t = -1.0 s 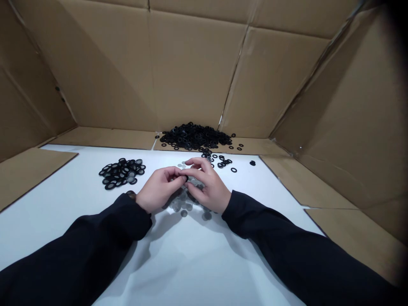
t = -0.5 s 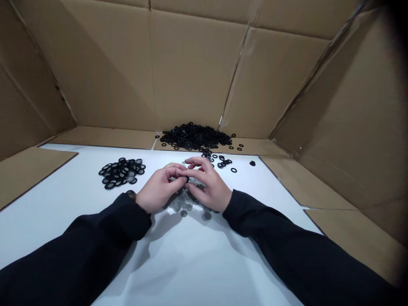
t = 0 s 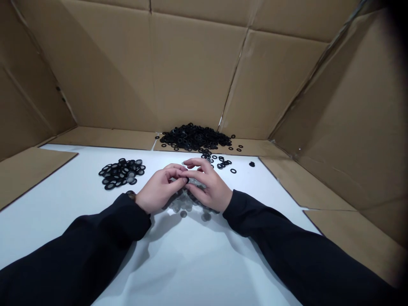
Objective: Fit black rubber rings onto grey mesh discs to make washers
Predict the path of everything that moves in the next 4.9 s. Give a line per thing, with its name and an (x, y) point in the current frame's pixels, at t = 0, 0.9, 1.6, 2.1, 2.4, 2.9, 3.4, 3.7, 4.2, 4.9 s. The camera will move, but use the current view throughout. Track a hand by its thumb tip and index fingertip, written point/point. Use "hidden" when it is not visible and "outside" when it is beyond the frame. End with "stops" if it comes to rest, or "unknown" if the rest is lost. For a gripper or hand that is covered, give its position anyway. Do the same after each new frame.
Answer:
black rubber washer with mesh: (186, 180) (141, 167) hidden hidden hidden hidden hidden hidden hidden hidden
black rubber ring: hidden (221, 164) (188, 171) (180, 176) (180, 179) (181, 177) (183, 178) (181, 177) stops
grey mesh disc: hidden hidden hidden hidden (187, 182) (184, 177) (184, 178) (184, 179) (186, 176) (189, 172)
left hand: (189, 178)/(193, 182) (141, 158)/(143, 162) (182, 179)/(186, 168) (182, 180)/(182, 176) (184, 183)/(180, 179) (183, 182)/(182, 176) (183, 182)/(186, 175) (182, 181)/(186, 174) stops
right hand: (190, 186)/(180, 176) (219, 164)/(217, 163) (188, 171)/(189, 170) (188, 187)/(186, 180) (190, 183)/(190, 185) (186, 177)/(186, 176) (185, 179)/(185, 176) (185, 179)/(187, 180) (189, 175)/(192, 178) (194, 171)/(191, 171)

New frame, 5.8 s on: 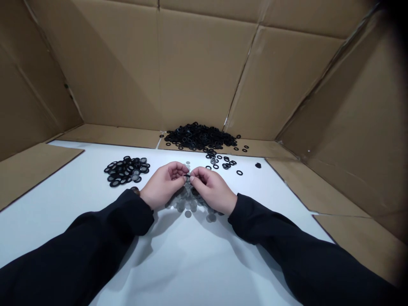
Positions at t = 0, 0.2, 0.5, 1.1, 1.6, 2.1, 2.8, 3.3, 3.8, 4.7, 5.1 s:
left hand: (190, 178)/(189, 173) (189, 176)/(189, 171) (188, 174)/(189, 170) (188, 172)/(188, 169) (195, 173)/(191, 171) (191, 172)/(186, 176) (191, 177)/(188, 178) (192, 175)/(188, 177) (193, 180)/(189, 183) (191, 181)/(188, 182) (191, 177)/(187, 178)

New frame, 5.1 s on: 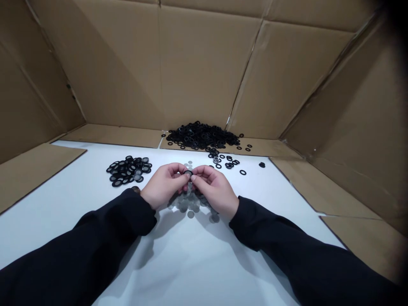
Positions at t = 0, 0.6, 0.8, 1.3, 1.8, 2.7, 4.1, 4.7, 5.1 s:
right hand: (190, 177)/(192, 176) (190, 177)/(192, 177) (189, 177)/(192, 179) (189, 176)/(192, 178) (192, 174)/(194, 177) (193, 174)/(193, 178) (189, 179)/(190, 180) (189, 178)/(190, 179) (193, 185)/(192, 178)

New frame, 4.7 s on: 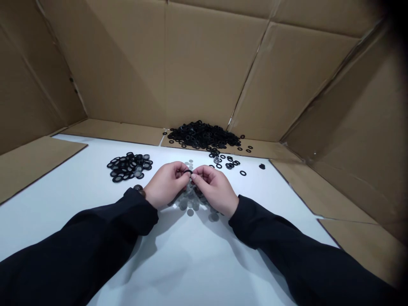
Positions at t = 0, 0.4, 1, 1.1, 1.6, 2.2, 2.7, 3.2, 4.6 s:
black rubber ring: (189, 173) (192, 177) (193, 179) (193, 180) (153, 155) hidden hidden hidden hidden
grey mesh disc: (189, 174) (192, 177) (193, 179) (193, 180) (153, 155) hidden hidden hidden hidden
black rubber ring: (212, 167) (212, 167) (212, 167) (212, 167) (212, 167) (212, 169) (201, 170) (193, 172) (190, 175)
left hand: (191, 175)/(190, 178) (196, 178)/(195, 182) (196, 179)/(197, 184) (196, 180)/(197, 184) (152, 153)/(154, 151) (142, 151)/(144, 150) (171, 161)/(171, 155) (195, 174)/(194, 175) (193, 180)/(191, 182)
right hand: (191, 175)/(191, 177) (195, 183)/(194, 175) (196, 186)/(189, 175) (198, 187)/(185, 175) (215, 167)/(212, 164) (212, 170)/(212, 167) (201, 170)/(204, 168) (194, 173)/(193, 171) (191, 175)/(193, 176)

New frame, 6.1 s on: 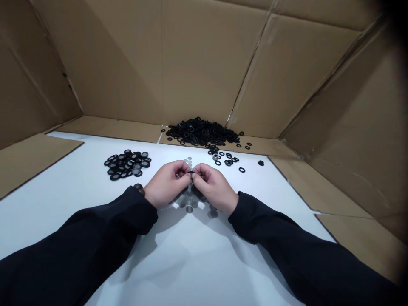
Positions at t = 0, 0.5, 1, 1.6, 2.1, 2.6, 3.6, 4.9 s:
left hand: (192, 176)/(192, 178) (190, 174)/(189, 178) (190, 170)/(189, 177) (190, 171)/(189, 177) (191, 166)/(190, 174) (193, 174)/(192, 178) (193, 172)/(191, 176) (193, 169)/(191, 174)
right hand: (192, 176)/(194, 179) (192, 172)/(194, 176) (192, 170)/(194, 175) (193, 171)/(194, 179) (194, 169)/(194, 176) (194, 167)/(193, 172) (193, 172)/(194, 175) (194, 171)/(197, 177)

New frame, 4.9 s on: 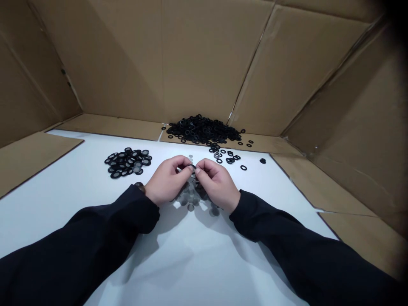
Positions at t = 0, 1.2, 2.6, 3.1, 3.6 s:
black rubber ring: (193, 168) (194, 172) (193, 175) (149, 155) hidden
left hand: (194, 167)/(192, 172) (196, 172)/(195, 177) (198, 175)/(195, 181) (152, 148)/(155, 152) (164, 151)/(166, 149)
right hand: (195, 169)/(198, 175) (198, 171)/(199, 175) (199, 183)/(185, 166) (218, 157)/(215, 152) (220, 153)/(218, 152)

